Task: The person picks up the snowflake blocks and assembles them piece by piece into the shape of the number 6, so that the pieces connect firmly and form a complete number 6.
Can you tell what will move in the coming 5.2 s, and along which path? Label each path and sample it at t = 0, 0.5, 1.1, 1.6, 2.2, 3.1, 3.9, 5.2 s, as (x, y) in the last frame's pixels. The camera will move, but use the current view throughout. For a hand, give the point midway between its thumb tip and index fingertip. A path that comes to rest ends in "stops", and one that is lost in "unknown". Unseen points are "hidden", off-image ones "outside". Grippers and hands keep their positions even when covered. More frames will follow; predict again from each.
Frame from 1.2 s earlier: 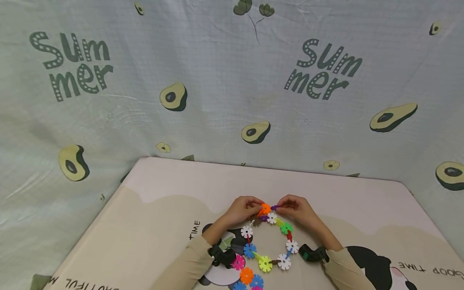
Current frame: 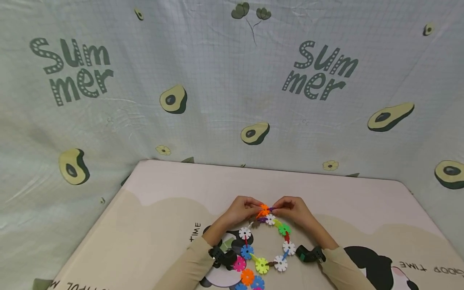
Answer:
right hand: (270, 210) (277, 211) (286, 226) (288, 242) (278, 287) outside outside (281, 218)

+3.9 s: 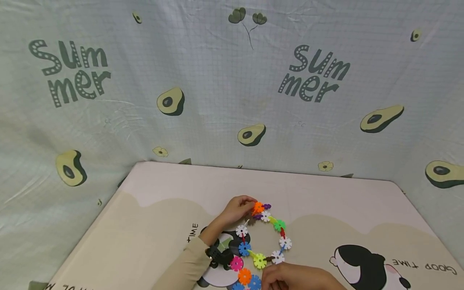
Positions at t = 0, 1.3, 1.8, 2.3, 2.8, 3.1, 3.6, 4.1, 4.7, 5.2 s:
purple snowflake block: hidden (281, 220) (280, 213) (275, 209) (273, 208) (272, 205) stops
right hand: outside (278, 218) (277, 210) (274, 206) (272, 205) (276, 204) (283, 211) (270, 227) (258, 257) (246, 279)

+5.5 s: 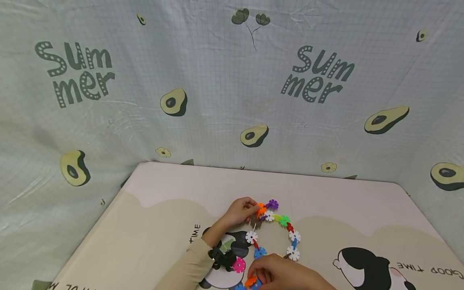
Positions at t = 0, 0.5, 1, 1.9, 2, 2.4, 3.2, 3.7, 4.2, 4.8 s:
multicolored snowflake block assembly: (273, 237) (273, 236) (273, 236) (275, 242) (275, 242) (275, 242) (277, 249) stops
purple snowflake block: (273, 205) (273, 205) (272, 206) (270, 209) (270, 208) (271, 209) (268, 215) stops
orange snowflake block: (251, 281) (251, 282) (258, 261) (283, 218) (284, 215) (286, 214) (278, 213) stops
right hand: (249, 285) (249, 281) (257, 260) (282, 216) (283, 215) (285, 214) (278, 213) (276, 215) (273, 215) (283, 215)

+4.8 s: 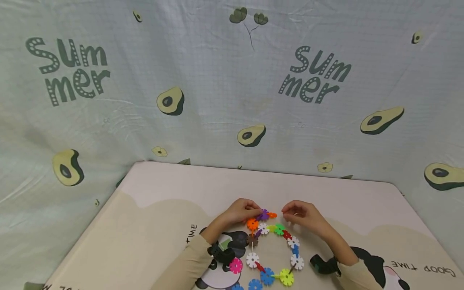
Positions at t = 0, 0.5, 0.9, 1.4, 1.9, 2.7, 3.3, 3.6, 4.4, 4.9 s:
blue snowflake block: (255, 285) (255, 285) (255, 285) (255, 285) (255, 285) (255, 285) (261, 276) (264, 271) (277, 231) (286, 217)
right hand: (280, 215) (267, 233) (261, 266) (264, 270) (253, 284) (248, 289) (253, 289) (259, 268) (275, 227) (284, 214)

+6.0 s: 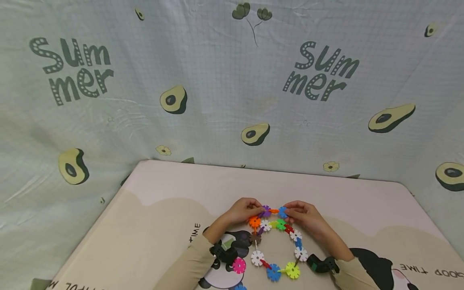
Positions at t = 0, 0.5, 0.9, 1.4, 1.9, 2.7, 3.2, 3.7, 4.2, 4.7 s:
pink snowflake block: hidden hidden hidden hidden hidden hidden hidden hidden (254, 288) (276, 246)
right hand: (282, 209) (279, 210) (278, 208) (290, 208) (279, 225) (257, 262) outside outside outside (273, 246)

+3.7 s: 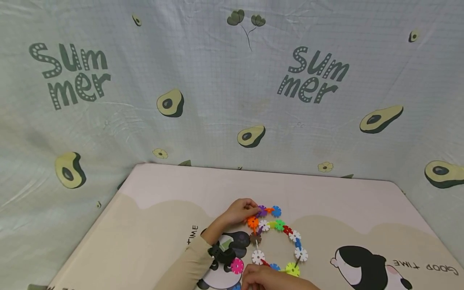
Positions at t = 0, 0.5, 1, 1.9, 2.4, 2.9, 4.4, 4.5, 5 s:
purple snowflake block: (262, 212) (262, 211) (261, 212) (261, 213) (261, 211) (261, 214) (258, 224) stops
orange snowflake block: (270, 210) (270, 210) (269, 211) (269, 212) (269, 211) (269, 211) (265, 218) stops
pink snowflake block: hidden (252, 287) (273, 245) (288, 218) (286, 217) (284, 212) (280, 216) stops
right hand: outside (246, 289) (270, 245) (287, 218) (286, 217) (284, 215) (279, 216) stops

